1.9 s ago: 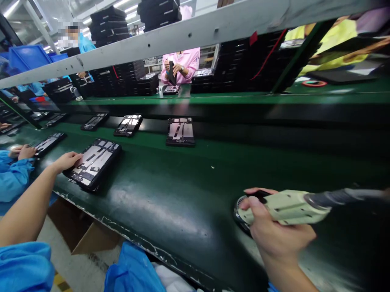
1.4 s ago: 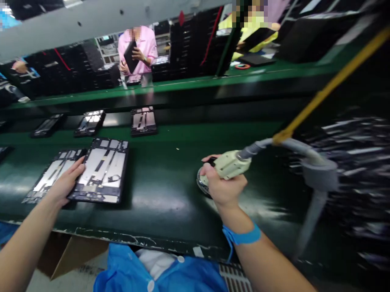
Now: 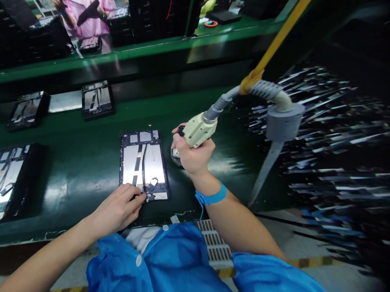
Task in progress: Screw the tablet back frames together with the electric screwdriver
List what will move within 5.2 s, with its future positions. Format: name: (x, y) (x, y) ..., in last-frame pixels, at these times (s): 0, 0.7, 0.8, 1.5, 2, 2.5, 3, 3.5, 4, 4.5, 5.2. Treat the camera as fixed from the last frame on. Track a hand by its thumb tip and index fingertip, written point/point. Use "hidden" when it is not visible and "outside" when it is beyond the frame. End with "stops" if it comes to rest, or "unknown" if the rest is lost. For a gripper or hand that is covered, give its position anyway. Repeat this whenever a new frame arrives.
pale green electric screwdriver: (197, 131) (203, 132) (204, 132) (215, 130) (221, 130) (173, 150) (177, 152) (213, 128) (220, 126) (166, 150) (164, 155)
black and silver tablet back frame: (144, 165) (140, 146) (139, 143) (137, 141) (135, 141) (131, 142) (133, 142) (135, 141) (133, 143) (130, 144) (130, 140)
left hand: (139, 205)/(147, 197) (147, 178)/(153, 174) (149, 173)/(154, 169) (146, 175)/(153, 172) (148, 174)/(153, 171) (149, 174)/(154, 171) (147, 175)/(152, 172) (147, 175)/(153, 172) (151, 177)/(152, 168) (153, 178)/(153, 167) (152, 174)/(155, 167)
right hand: (174, 135)/(177, 131) (180, 134)/(183, 128) (181, 134)/(186, 128) (194, 129)/(199, 127) (195, 128)/(199, 126) (150, 156)/(155, 144) (154, 153)/(158, 143) (192, 128)/(197, 126) (192, 126)/(198, 123) (144, 155)/(147, 146) (143, 159)/(145, 149)

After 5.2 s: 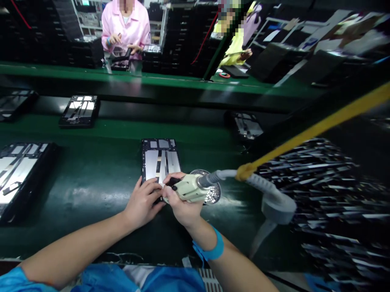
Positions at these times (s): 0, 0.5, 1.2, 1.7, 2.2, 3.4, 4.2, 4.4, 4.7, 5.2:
pale green electric screwdriver: (190, 189) (226, 174) (227, 175) (226, 173) (226, 173) (228, 172) (225, 173) (227, 173) stops
black and silver tablet back frame: (161, 166) (155, 116) (137, 122) stops
black and silver tablet back frame: (20, 178) (20, 178) (4, 182) outside (1, 185) (175, 200) (174, 199) (173, 198) (170, 196) (170, 196)
left hand: (162, 201)/(167, 194) (144, 133)/(142, 126) outside outside outside (164, 221)/(166, 210) (161, 234)/(171, 226) (158, 235)/(168, 230) stops
right hand: (165, 187)/(170, 177) (203, 170)/(207, 165) (202, 170)/(206, 168) (202, 168)/(205, 166) (202, 167)/(205, 165) (203, 170)/(205, 166) (202, 173)/(203, 168) (204, 173)/(205, 168) stops

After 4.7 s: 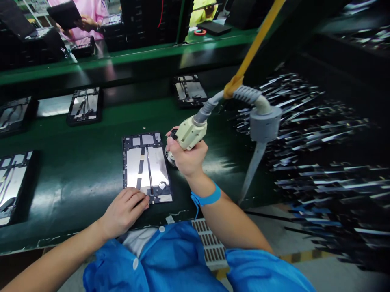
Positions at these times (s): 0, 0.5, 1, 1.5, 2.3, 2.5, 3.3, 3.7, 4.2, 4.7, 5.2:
pale green electric screwdriver: (190, 133) (191, 133) (206, 137) (207, 136) (168, 148) (167, 151) (212, 134) (209, 135) (213, 132) (162, 149) (159, 154)
black and silver tablet back frame: (146, 168) (145, 167) (134, 143) (133, 141) (124, 142) (124, 141) (129, 140) (129, 139) (126, 142) (123, 143) (123, 141)
left hand: (144, 206)/(151, 202) (143, 205)/(152, 200) (144, 176)/(149, 172) (144, 177)/(149, 173) (146, 174)/(151, 170) (146, 173)/(151, 170) (145, 175)/(150, 171) (145, 175)/(149, 171) (147, 175)/(149, 168) stops
right hand: (168, 139)/(170, 134) (170, 138)/(171, 133) (182, 138)/(186, 132) (184, 137)/(189, 132) (147, 154)/(150, 145) (145, 156)/(148, 147) (190, 133)/(195, 129) (188, 133)/(194, 130) (191, 131)/(197, 128) (141, 155)/(144, 146) (137, 159)/(140, 150)

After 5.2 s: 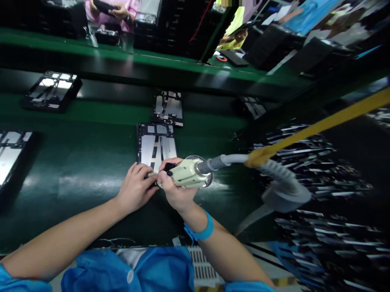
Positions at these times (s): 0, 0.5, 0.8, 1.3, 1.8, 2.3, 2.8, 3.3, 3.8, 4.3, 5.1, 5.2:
pale green electric screwdriver: (188, 174) (229, 175) (224, 167) (221, 170) (227, 166) (228, 164) (226, 164) (226, 164) (228, 166) (233, 166) (216, 159) (215, 160)
black and silver tablet back frame: (157, 152) (146, 167) (125, 103) (113, 91) stops
black and silver tablet back frame: (168, 107) (168, 107) (168, 107) (167, 102) (158, 112) (166, 181) (163, 178) (161, 175) (160, 176) (161, 166) (161, 160) (161, 160)
left hand: (155, 185)/(158, 178) (132, 191)/(134, 182) (111, 128)/(111, 124) (148, 106)/(142, 103) (129, 114)/(125, 111) (133, 185)/(131, 169) (143, 194)/(146, 195) (146, 214)/(157, 208) (144, 213)/(153, 209) (146, 198)/(153, 195) (146, 192)/(156, 189) (146, 193)/(155, 189)
right hand: (159, 172)/(166, 163) (195, 168)/(205, 161) (198, 163)/(203, 157) (197, 166)/(200, 161) (204, 161)/(206, 157) (203, 160)/(207, 155) (201, 161)/(203, 155) (200, 163)/(203, 159) (202, 163)/(203, 159) (205, 163)/(210, 156) (194, 157)/(199, 152) (193, 157)/(197, 153)

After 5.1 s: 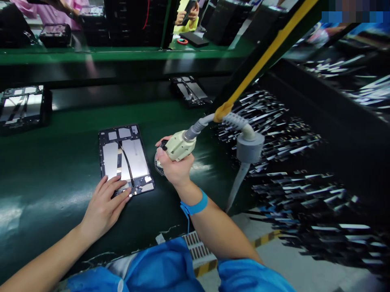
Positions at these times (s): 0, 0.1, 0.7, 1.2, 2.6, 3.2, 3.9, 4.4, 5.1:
pale green electric screwdriver: (179, 146) (178, 147) (166, 160) (155, 164) (179, 147) (187, 147) (144, 168) (141, 174) (194, 149)
black and silver tablet back frame: (125, 161) (125, 161) (116, 157) (111, 156) (124, 155) (123, 156) (110, 156) (110, 154) (90, 99)
left hand: (124, 196)/(132, 190) (123, 196)/(131, 191) (128, 188)/(133, 183) (128, 188)/(134, 181) (124, 189)/(130, 183) (126, 189)/(131, 180) (131, 191)/(134, 180) (129, 189)/(134, 180) (110, 114)/(111, 112)
right hand: (157, 149)/(162, 143) (157, 149)/(161, 144) (138, 164)/(144, 154) (131, 169)/(135, 158) (158, 150)/(161, 143) (164, 148)/(169, 142) (121, 174)/(123, 161) (116, 180)/(117, 167) (172, 150)/(174, 143)

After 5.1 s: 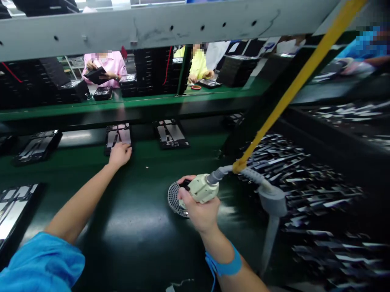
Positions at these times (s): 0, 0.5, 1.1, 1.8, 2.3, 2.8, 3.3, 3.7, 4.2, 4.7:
pale green electric screwdriver: (201, 189) hidden hidden (189, 183) (188, 183) (187, 184) (188, 185) (195, 183) (192, 186) (189, 189)
black and silver tablet back frame: (119, 138) (108, 140) stops
black and silver tablet back frame: (171, 133) (161, 143) (142, 164) (136, 213) (138, 209) (138, 210) (139, 209) (139, 207) (138, 191) (138, 191)

